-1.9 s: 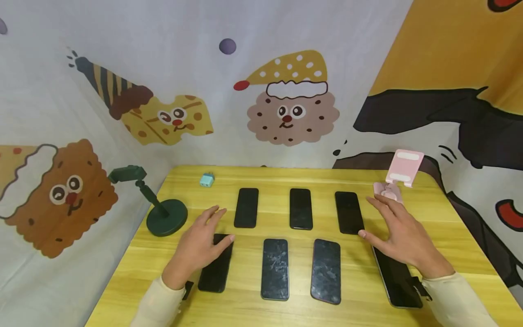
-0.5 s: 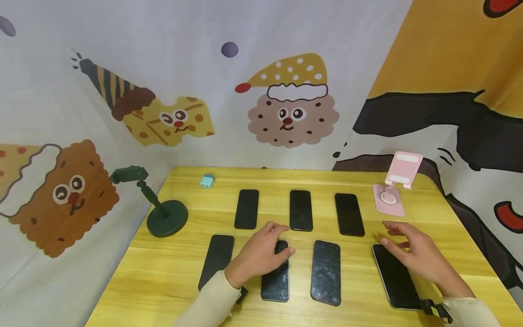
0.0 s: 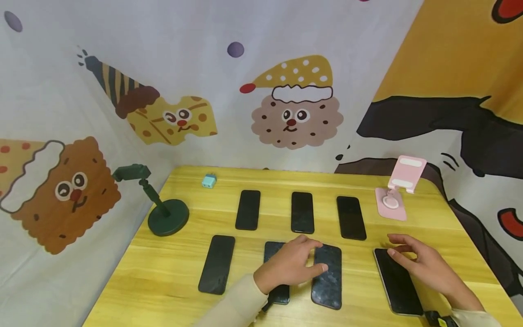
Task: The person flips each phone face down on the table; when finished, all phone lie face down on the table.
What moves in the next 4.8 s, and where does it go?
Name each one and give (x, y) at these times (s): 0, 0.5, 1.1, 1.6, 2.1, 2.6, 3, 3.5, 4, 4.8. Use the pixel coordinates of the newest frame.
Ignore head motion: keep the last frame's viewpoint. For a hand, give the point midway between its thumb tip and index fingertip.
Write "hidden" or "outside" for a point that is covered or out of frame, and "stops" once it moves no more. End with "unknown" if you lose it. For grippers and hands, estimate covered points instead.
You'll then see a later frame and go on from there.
white smartphone: (398, 281) (398, 281) (398, 281) (398, 281) (398, 279) (399, 281) (397, 279) (401, 280) (408, 279) (408, 273)
left hand: (327, 257) (353, 259) (378, 268) (387, 273) (384, 270) (390, 270) (389, 271) (395, 270) (395, 269) (394, 265)
right hand: (390, 245) (396, 250) (404, 255) (405, 262) (401, 263) (397, 266) (394, 263) (393, 264) (410, 259) (416, 258)

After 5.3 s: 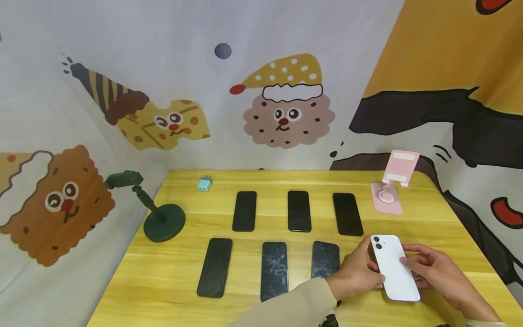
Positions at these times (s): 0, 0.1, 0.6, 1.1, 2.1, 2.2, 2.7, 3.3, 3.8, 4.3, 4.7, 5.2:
pink smartphone: (325, 271) (325, 271) (325, 271) (325, 271) (325, 271) (325, 271) (325, 271) (325, 271) (327, 269) (329, 268) (330, 265) (336, 267)
left hand: (383, 258) (381, 258) (379, 258) (381, 272) (366, 259) (357, 258) (328, 252) (321, 254) (315, 249) (321, 252) (328, 252) (337, 256)
right hand: (405, 255) (404, 256) (402, 258) (400, 257) (381, 245) (374, 244) (344, 245) (338, 255) (337, 253) (336, 252) (331, 252) (336, 252)

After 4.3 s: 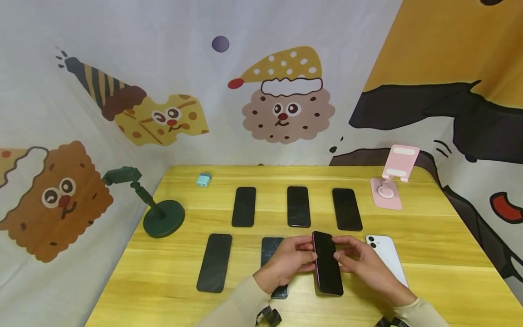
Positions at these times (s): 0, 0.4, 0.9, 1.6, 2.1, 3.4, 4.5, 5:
left hand: (320, 248) (328, 248) (337, 252) (326, 247) (323, 248) (322, 255) (321, 255) (285, 250)
right hand: (335, 248) (331, 248) (336, 247) (347, 245) (344, 245) (343, 251) (333, 248) (301, 244)

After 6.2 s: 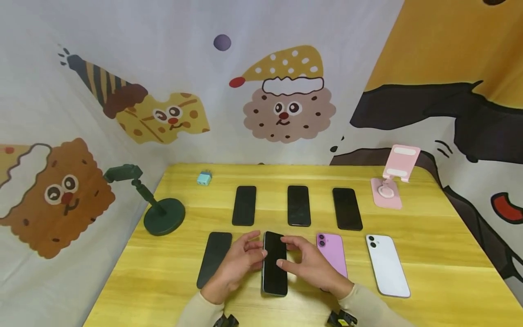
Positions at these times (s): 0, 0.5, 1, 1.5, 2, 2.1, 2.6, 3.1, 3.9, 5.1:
teal blue smartphone: (275, 263) (278, 261) (283, 259) (285, 257) (285, 255) (283, 254) (281, 255) (280, 259) stops
left hand: (266, 243) (274, 241) (281, 243) (282, 245) (277, 244) (277, 245) (273, 244) (270, 247) (268, 248) (265, 251)
right hand: (280, 250) (279, 248) (279, 248) (288, 243) (292, 243) (292, 242) (292, 242) (291, 246) (289, 249) (285, 245)

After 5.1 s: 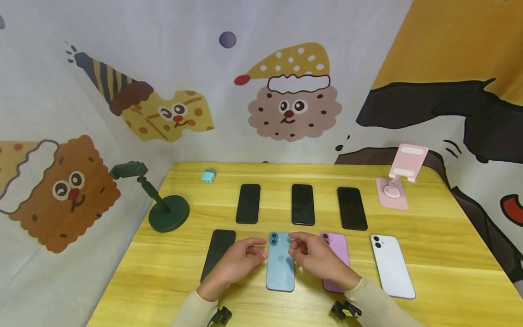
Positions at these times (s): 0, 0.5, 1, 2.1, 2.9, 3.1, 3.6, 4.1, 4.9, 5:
black smartphone: (218, 258) (218, 258) (218, 258) (219, 257) (227, 254) (230, 255) (232, 254) (230, 254) (223, 251) (222, 252)
left hand: (268, 250) (239, 243) (214, 241) (210, 243) (226, 239) (228, 242) (230, 245) (225, 241) (217, 238) (216, 239)
right hand: (289, 244) (265, 238) (243, 238) (231, 248) (229, 242) (228, 241) (233, 241) stops

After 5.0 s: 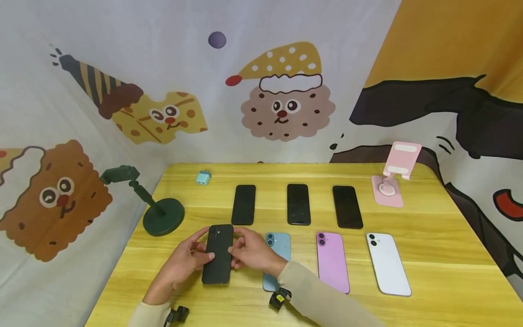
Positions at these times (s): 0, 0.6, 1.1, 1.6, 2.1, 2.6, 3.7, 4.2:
left hand: (212, 241) (213, 245) (213, 247) (212, 249) (213, 244) (221, 224) (235, 196) (234, 195)
right hand: (229, 240) (231, 240) (230, 242) (229, 242) (230, 240) (239, 219) (257, 192) (255, 193)

